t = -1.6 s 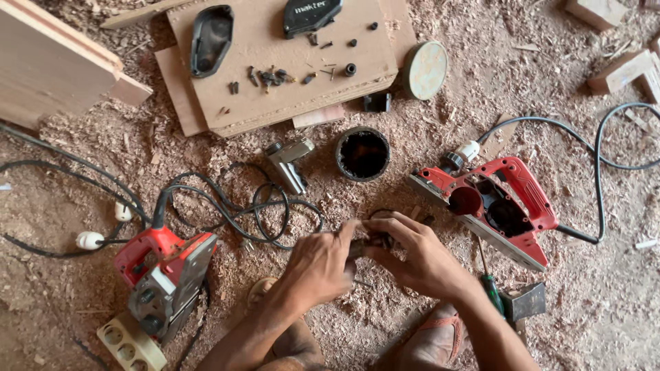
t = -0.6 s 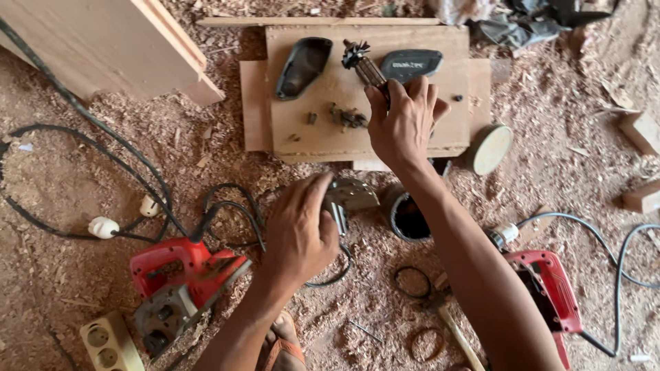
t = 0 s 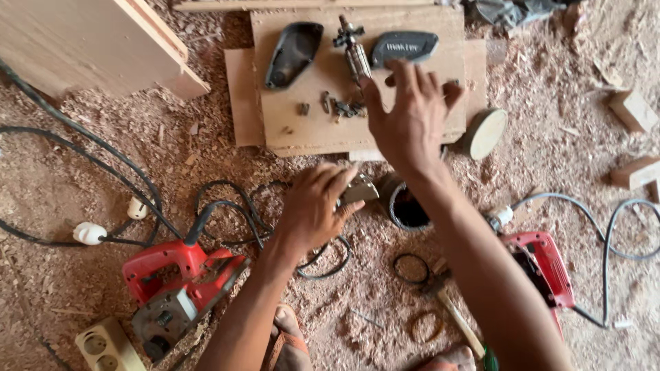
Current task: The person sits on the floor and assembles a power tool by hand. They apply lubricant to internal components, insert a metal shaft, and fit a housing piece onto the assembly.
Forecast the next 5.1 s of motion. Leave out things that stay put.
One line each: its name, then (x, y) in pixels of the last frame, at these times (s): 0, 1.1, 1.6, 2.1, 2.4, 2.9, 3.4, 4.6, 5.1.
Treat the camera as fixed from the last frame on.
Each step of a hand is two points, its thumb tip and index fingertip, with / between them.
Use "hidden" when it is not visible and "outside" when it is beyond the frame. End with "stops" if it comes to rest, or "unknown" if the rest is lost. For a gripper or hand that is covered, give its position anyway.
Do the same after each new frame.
grey metal housing with cutter drum: (356, 192) (403, 257) (430, 281) (462, 309) (368, 263) (347, 258) (336, 238) (332, 228) (328, 228)
left hand: (362, 206)/(354, 169) (379, 215)/(418, 214) (462, 244)/(485, 239) (426, 234)/(445, 230) (341, 219)/(377, 209) (318, 215)/(354, 203) (314, 216)/(346, 201) (352, 233)/(349, 212) (349, 235)/(340, 207)
right hand: (366, 81)/(389, 67) (417, 349)/(440, 305) outside/(394, 349) outside/(509, 369) (392, 350)/(422, 319) (372, 351)/(378, 364) (407, 312)/(403, 294) (418, 111)/(421, 102) (424, 99)/(425, 100)

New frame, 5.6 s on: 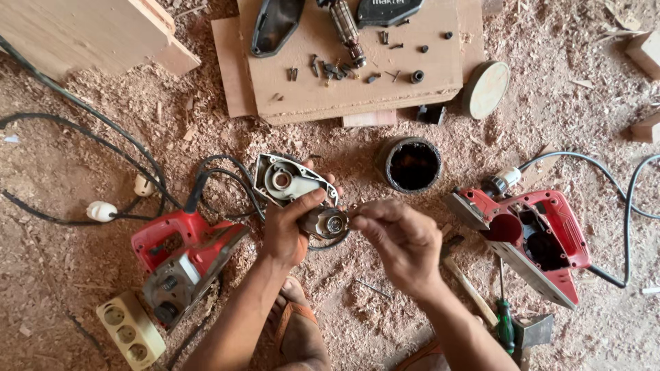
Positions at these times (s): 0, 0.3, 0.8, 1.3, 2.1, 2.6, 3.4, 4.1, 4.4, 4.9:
grey metal housing with cutter drum: (299, 193) (300, 194) (307, 196) (296, 202) (292, 207) (294, 206) (299, 209) (340, 223) (348, 215) (347, 210)
small nail: (346, 217) (344, 227) (349, 231) (349, 224) (349, 231) (352, 233) (352, 240) hidden hidden hidden
left hand: (317, 194)/(311, 163) (319, 195)/(312, 164) (329, 199)/(320, 170) (321, 198)/(301, 171) (318, 201)/(294, 170) (316, 201)/(297, 170) (323, 209)/(305, 176) (338, 240)/(313, 226) (367, 263)/(355, 230) (355, 252)/(360, 232)
right hand: (364, 222)/(362, 221) (354, 239)/(350, 230) (353, 238)/(358, 230) (355, 231)/(359, 224) (355, 238)/(355, 232) (365, 233)/(363, 229) (364, 241)/(366, 233) (379, 244)/(379, 238) (371, 253)/(375, 245) (370, 255)/(374, 241)

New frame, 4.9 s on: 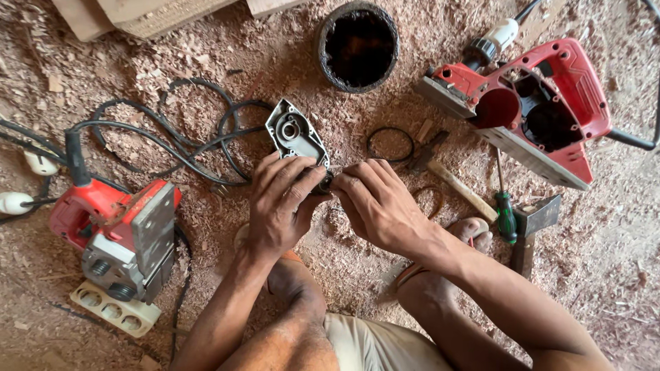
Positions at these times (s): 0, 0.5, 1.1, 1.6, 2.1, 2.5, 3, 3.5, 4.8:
right hand: (335, 196)/(336, 180) (337, 194)/(339, 179) (335, 189)/(341, 177) (337, 195)/(334, 178) (332, 190)/(335, 178) (333, 181)/(336, 170) (336, 181)/(337, 169) (336, 180)/(338, 166) (334, 186)/(334, 169)

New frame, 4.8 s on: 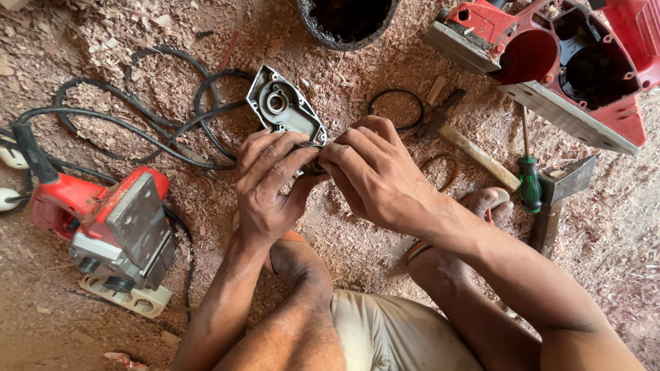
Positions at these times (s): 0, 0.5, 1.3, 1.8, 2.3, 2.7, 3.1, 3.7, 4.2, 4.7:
right hand: (327, 172)/(325, 153) (342, 166)/(346, 154) (325, 170)/(330, 154) (327, 167)/(330, 151) (331, 172)/(335, 155) (332, 174)/(334, 159) (335, 171)/(337, 156) (330, 176)/(332, 160) (324, 182)/(324, 160) (321, 179)/(322, 159)

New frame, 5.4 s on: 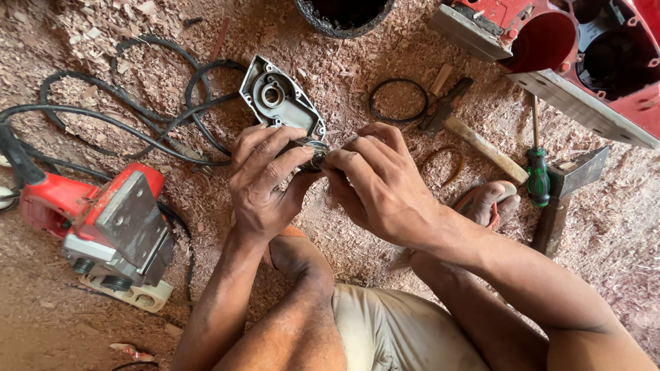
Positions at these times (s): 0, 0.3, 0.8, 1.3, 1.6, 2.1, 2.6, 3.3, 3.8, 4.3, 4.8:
grey metal housing with cutter drum: (284, 104) (283, 103) (283, 103) (283, 103) (285, 103) (282, 104) (287, 106) (310, 92) (295, 119) (314, 119) (291, 101)
wooden-handled hammer: (477, 142) (477, 142) (477, 142) (477, 142) (477, 142) (477, 142) (477, 142) (477, 142) (477, 142) (448, 121) (360, 159)
left hand: (321, 169)/(308, 149) (323, 170)/(309, 150) (322, 169)/(308, 148) (325, 168)/(309, 149) (322, 168)/(310, 150) (322, 175)/(311, 149) (325, 177)/(313, 142) (324, 153)/(324, 137) (332, 137)/(329, 122) (342, 152)/(335, 143) (323, 156)/(315, 143)
right hand: (325, 180)/(329, 160) (320, 178)/(325, 160) (320, 169)/(325, 152) (338, 163)/(344, 152) (324, 169)/(330, 152) (329, 163)/(321, 149) (328, 165)/(329, 148) (342, 150)/(339, 143) (370, 145)/(376, 141) (453, 162)/(457, 154) (381, 187)/(379, 141)

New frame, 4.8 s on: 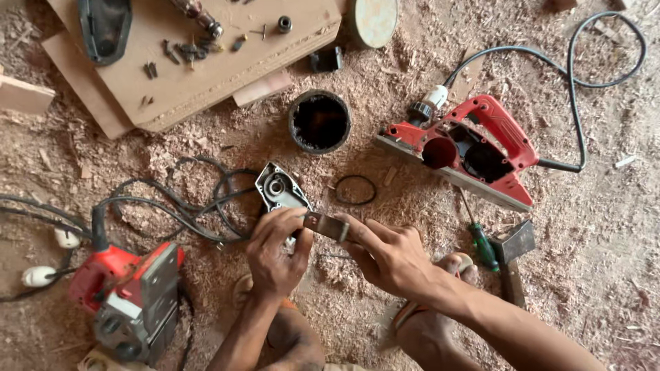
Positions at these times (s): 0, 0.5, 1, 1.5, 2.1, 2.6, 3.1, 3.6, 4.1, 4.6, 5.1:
wooden-handled hammer: (332, 229) (342, 224) (417, 225) (405, 214) (405, 214) (405, 214) (405, 214) (405, 214) (405, 214) (388, 214) (341, 242)
left hand: (306, 228)/(300, 220) (306, 229)/(303, 224) (308, 232)/(303, 228) (310, 235)/(303, 227) (317, 245)/(302, 224) (315, 245)/(301, 224) (312, 243)/(301, 225) (306, 239)/(303, 226) (309, 236)/(304, 229) stops
right hand: (349, 249)/(343, 214) (352, 244)/(347, 227) (353, 230)/(353, 206) (317, 232)/(315, 223) (318, 230)/(318, 221) (313, 235)/(315, 223) (312, 242)/(311, 230) (315, 236)/(316, 231) (330, 229)/(331, 227) (394, 230)/(399, 227) (364, 255)/(355, 225)

